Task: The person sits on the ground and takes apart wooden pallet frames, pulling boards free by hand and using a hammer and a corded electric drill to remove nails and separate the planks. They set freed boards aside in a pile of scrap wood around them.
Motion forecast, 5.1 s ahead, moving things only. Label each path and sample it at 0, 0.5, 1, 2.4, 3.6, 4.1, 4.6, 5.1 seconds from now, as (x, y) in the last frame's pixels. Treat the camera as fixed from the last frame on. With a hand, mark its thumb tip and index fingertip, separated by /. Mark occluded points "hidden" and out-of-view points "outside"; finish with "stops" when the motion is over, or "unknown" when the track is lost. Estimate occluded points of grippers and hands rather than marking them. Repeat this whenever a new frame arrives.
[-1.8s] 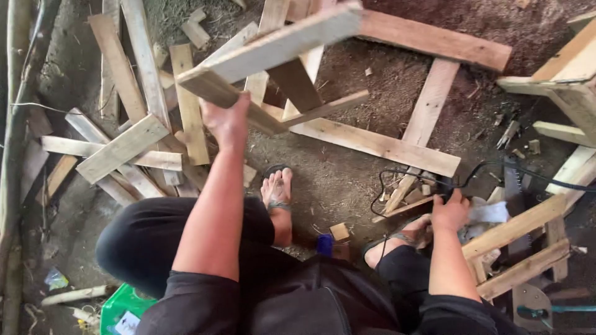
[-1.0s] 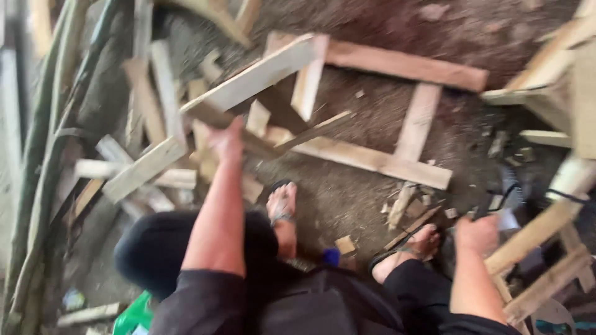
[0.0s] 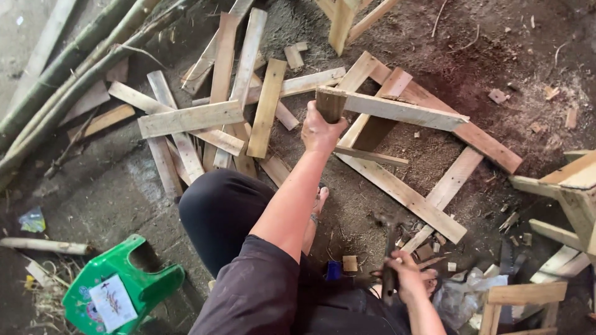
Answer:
small wooden frame with diagonal brace: (377, 126) (375, 127) (379, 128) (380, 138) (381, 135) (360, 118) (346, 107) (335, 110)
claw hammer with black handle: (390, 262) (409, 231) (424, 224) (434, 222) (438, 207) (449, 218) (445, 222) (442, 212)
left hand: (342, 120)/(320, 104) (345, 119)/(321, 104) (347, 115)/(328, 96) (351, 126)/(330, 99) (354, 125)/(333, 102) (335, 114)/(313, 105) (380, 160)/(396, 157) (372, 169)/(380, 156)
right hand: (389, 259)/(393, 255) (419, 258)/(415, 249) (425, 232)/(422, 219) (441, 229)/(422, 213) (437, 215)/(432, 208) (453, 231)/(444, 218) (456, 234)/(441, 215) (448, 223)/(434, 206)

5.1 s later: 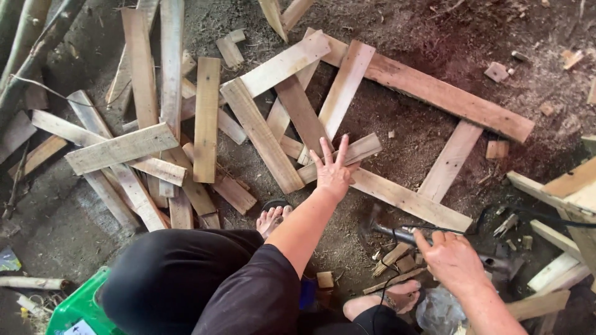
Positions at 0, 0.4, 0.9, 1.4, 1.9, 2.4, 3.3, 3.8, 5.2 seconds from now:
small wooden frame with diagonal brace: (298, 112) (298, 112) (298, 112) (298, 112) (298, 112) (298, 112) (313, 113) (361, 138) (475, 178)
claw hammer with black handle: (428, 243) (430, 233) (434, 242) (429, 227) (422, 236) (437, 251) (414, 277) (417, 290) (417, 290)
left hand: (349, 179)/(359, 160) (350, 181)/(359, 160) (348, 179)/(359, 160) (350, 181)/(358, 160) (348, 178)/(359, 160) (352, 180)/(359, 159) (277, 145)/(276, 147) (297, 151)/(299, 143) (413, 192)/(399, 171)
right hand: (437, 249)/(422, 226) (447, 238)/(425, 219) (443, 240)/(434, 231) (435, 231)/(429, 222) (432, 242)/(418, 221) (444, 273)/(449, 258) (420, 294)/(421, 301) (454, 257)/(465, 236) (478, 243)/(481, 232)

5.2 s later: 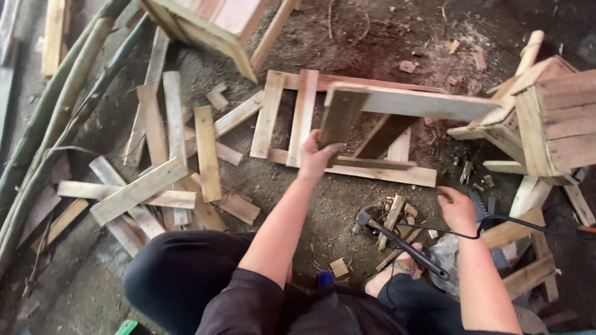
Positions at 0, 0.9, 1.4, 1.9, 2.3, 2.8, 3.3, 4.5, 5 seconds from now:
small wooden frame with diagonal brace: (386, 128) (361, 137) (372, 146) (380, 152) (419, 144) (418, 162) (402, 162) (419, 163) (409, 165)
left hand: (346, 146)/(332, 135) (320, 154)/(313, 142) (327, 160)/(320, 145) (338, 173)/(325, 160) (355, 167)/(349, 147) (363, 175)/(361, 168) (356, 172)/(355, 159) (370, 162)/(372, 152) (365, 170)/(362, 162)
right hand: (438, 199)/(438, 191) (425, 204)/(427, 192) (450, 211)/(453, 202) (438, 210)/(447, 193) (453, 198)/(456, 176) (444, 197)/(446, 189) (421, 202)/(423, 196) (431, 198)/(432, 189) (423, 204)/(423, 195)

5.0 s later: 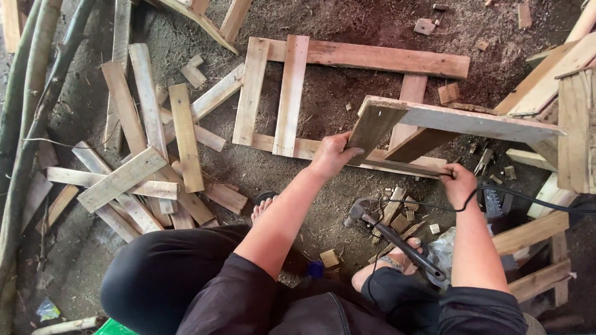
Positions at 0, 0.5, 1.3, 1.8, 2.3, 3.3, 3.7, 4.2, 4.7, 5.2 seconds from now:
small wooden frame with diagonal brace: (424, 138) (419, 140) (414, 142) (413, 147) (414, 148) (411, 174) (409, 173) (407, 174) (418, 177) (411, 171)
left hand: (362, 154)/(358, 145) (357, 156)/(353, 149) (358, 161)/(355, 155) (355, 161)/(353, 154) (351, 164)/(349, 158) (362, 173)/(353, 167) (352, 173)/(350, 165) (356, 176)/(352, 166) (359, 178)/(358, 170) (358, 179)/(357, 169)
right hand: (441, 179)/(442, 169) (444, 181)/(445, 168) (446, 190)/(449, 171) (444, 186)/(445, 173) (441, 184)/(445, 178) (439, 190)/(437, 183) (449, 191)/(452, 181) (444, 191)/(447, 183) (446, 197)/(447, 186) (451, 195)/(448, 185)

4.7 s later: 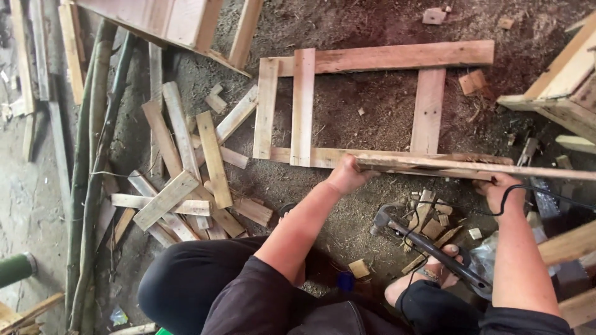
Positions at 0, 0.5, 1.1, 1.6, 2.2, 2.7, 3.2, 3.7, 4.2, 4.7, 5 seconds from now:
small wooden frame with diagonal brace: (442, 167) (434, 162) (435, 166) (441, 161) (437, 158) (422, 151) (419, 141) stops
claw hammer with black handle: (428, 248) (428, 248) (428, 248) (428, 248) (411, 236) (415, 238) (412, 234) (420, 234) stops
left hand: (374, 175)/(372, 167) (373, 176)/(372, 167) (372, 174)/(370, 170) (368, 170)/(365, 162) (368, 171)/(362, 163) (363, 167)/(355, 166) (362, 165)/(352, 163) (360, 172)/(358, 159) (362, 175)/(361, 160) stops
right hand: (483, 186)/(483, 175) (488, 184)/(484, 173) (479, 187)/(478, 177) (481, 187)/(477, 173) (407, 243)/(418, 241) (405, 242)/(417, 236) (412, 233)/(418, 229) (471, 173)/(478, 159) (472, 174)/(471, 164) (464, 178)/(466, 163) (464, 179)/(465, 163)

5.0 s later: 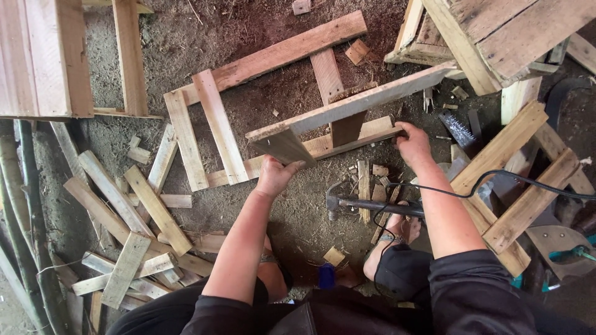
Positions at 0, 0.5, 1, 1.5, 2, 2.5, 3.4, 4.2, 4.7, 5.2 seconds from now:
small wooden frame with diagonal brace: (343, 121) (347, 133) (352, 129) (353, 125) (367, 144) (372, 144) (372, 147) (363, 139) (365, 138) (357, 142)
claw hammer with black handle: (376, 206) (376, 206) (374, 205) (399, 201) (416, 173) (408, 169) (405, 164) (399, 164) stops
left hand: (303, 168)/(300, 155) (306, 167)/(301, 157) (307, 167)/(300, 157) (309, 164)/(303, 161) (309, 166)/(310, 164) (307, 168)/(311, 163) (306, 173)/(311, 164) (306, 166)/(305, 164) (308, 172)/(308, 166) (305, 171)/(303, 171)
right hand: (399, 142)/(395, 127) (403, 143)/(398, 126) (373, 206)/(382, 199) (404, 218)/(417, 208) (405, 189)/(427, 173) (399, 188)/(419, 170) (398, 184)/(416, 164) (390, 183)/(409, 163) (389, 179)/(409, 158) (388, 177)/(409, 157)

